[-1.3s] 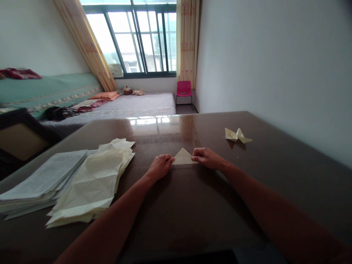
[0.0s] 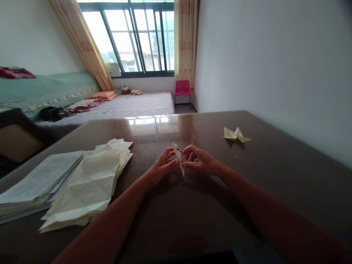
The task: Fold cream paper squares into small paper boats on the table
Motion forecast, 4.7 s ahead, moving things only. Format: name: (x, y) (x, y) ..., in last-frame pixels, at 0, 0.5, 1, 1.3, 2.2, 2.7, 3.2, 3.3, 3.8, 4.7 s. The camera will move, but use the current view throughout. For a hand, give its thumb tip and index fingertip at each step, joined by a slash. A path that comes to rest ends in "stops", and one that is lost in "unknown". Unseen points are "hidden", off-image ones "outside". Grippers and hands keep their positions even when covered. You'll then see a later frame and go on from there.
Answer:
cream paper folded into a boat: (179, 158) (183, 161) (183, 166) (183, 168) stops
left hand: (180, 161)/(181, 152) (184, 164)/(184, 153) (178, 163)/(181, 155) (175, 166)/(178, 163) (182, 172)/(182, 170) (181, 173)/(185, 174) (180, 177)/(187, 176) (179, 178)/(187, 176) (181, 181)/(190, 177) (180, 176)/(186, 172)
right hand: (183, 166)/(184, 157) (183, 166)/(183, 155) (185, 162)/(185, 158) (189, 165)/(187, 160) (191, 169)/(189, 168) (193, 167)/(191, 168) (189, 165)/(187, 166) (188, 165)/(182, 165) (187, 170)/(180, 161) (189, 170)/(182, 169)

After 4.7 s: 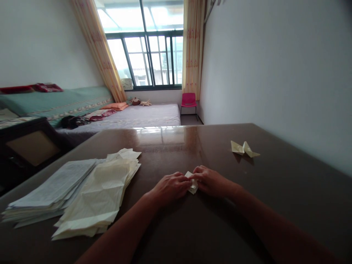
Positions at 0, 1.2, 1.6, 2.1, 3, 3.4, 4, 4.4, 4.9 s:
left hand: (187, 190)/(193, 186) (186, 184)/(187, 184) (186, 184)/(188, 184) (185, 183)/(187, 184) (183, 175)/(186, 174) (184, 175)/(184, 176) (184, 176)/(187, 171) (183, 180)/(184, 185) (178, 186)/(183, 187)
right hand: (196, 184)/(189, 182) (195, 182)/(192, 184) (196, 180)/(195, 182) (197, 182)/(195, 182) (194, 173)/(196, 179) (194, 173)/(196, 175) (194, 175)/(195, 172) (197, 177)/(193, 178) (199, 180)/(199, 179)

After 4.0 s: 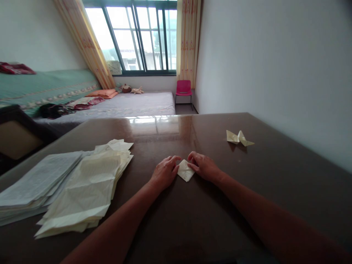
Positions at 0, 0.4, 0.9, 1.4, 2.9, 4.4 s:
left hand: (179, 167)/(182, 161) (177, 171)/(179, 175) (173, 177)/(177, 177) (177, 170)/(177, 170) (181, 165)/(183, 161) (182, 176)/(187, 171)
right hand: (189, 165)/(190, 162) (192, 168)/(188, 168) (194, 170)/(194, 169) (187, 168)/(189, 164) (192, 164)/(191, 164) (197, 175)/(193, 171)

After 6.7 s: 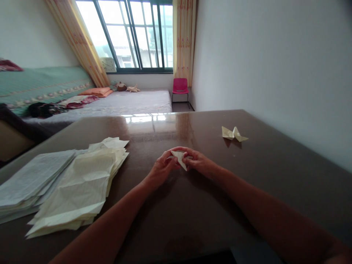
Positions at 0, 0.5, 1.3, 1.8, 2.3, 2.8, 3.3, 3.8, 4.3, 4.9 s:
cream paper folded into a boat: (179, 158) (179, 160) (180, 166) (181, 168) (181, 168) (181, 163) (184, 164) (182, 166) (180, 165) (179, 156)
left hand: (179, 159)/(180, 150) (178, 157)/(182, 150) (177, 164)/(177, 161) (178, 171)/(180, 173) (182, 172)/(179, 164) (179, 169)/(175, 171) (180, 164)/(180, 166) (179, 162)/(178, 165) (179, 161)/(180, 161) (171, 154)/(171, 154)
right hand: (181, 160)/(175, 151) (178, 164)/(173, 162) (183, 165)/(182, 161) (191, 170)/(187, 170) (183, 173)/(185, 165) (183, 169)/(185, 166) (184, 169)/(190, 168) (181, 163)/(183, 164) (181, 161)/(181, 163) (187, 151)/(186, 153)

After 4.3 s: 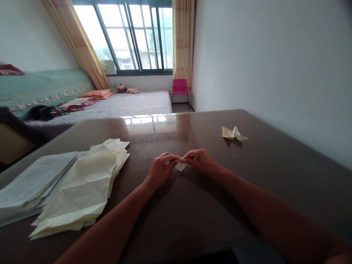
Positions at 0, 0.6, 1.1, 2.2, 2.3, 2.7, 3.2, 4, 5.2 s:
cream paper folded into a boat: (181, 165) (180, 156) (178, 156) (178, 162) (177, 161) (179, 162) (218, 133) (187, 155) (203, 136)
left hand: (179, 161)/(181, 161) (172, 154)/(171, 154) (178, 165)/(174, 151) (179, 163)/(179, 167) (180, 162)/(178, 168) (176, 157)/(173, 166) (172, 157)/(173, 159) (180, 156)/(181, 149) (180, 156)/(181, 146)
right hand: (182, 162)/(182, 163) (187, 151)/(187, 153) (187, 151)/(188, 152) (183, 162)/(183, 166) (183, 161)/(183, 165) (184, 156)/(189, 161) (219, 139)/(222, 130) (202, 151)/(196, 156) (212, 140)/(209, 140)

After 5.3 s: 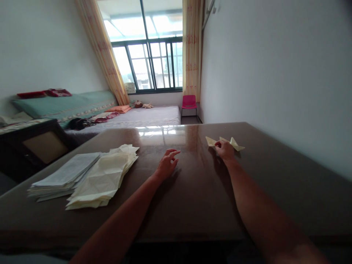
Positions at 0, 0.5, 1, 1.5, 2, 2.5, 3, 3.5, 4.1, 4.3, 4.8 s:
creased cream paper sheet: (103, 177) (103, 177) (103, 177) (105, 176) (168, 160) (177, 161) stops
left hand: (178, 160)/(181, 152) (133, 169)/(137, 162) (106, 202)/(117, 177) (108, 185)/(112, 184) (173, 170)/(178, 167) (172, 180)/(174, 174) (172, 162)/(169, 151) (171, 163)/(175, 162) (182, 175)/(186, 169) (181, 175)/(184, 169) (176, 171)/(178, 169)
right hand: (216, 146)/(215, 145) (204, 149)/(201, 144) (204, 151)/(200, 148) (201, 152)/(196, 150) (186, 172)/(179, 156) (188, 171)/(192, 174) (187, 161)/(188, 155) (187, 160)/(189, 152) (187, 160)/(187, 153) (186, 160)/(185, 152) (181, 180)/(185, 166)

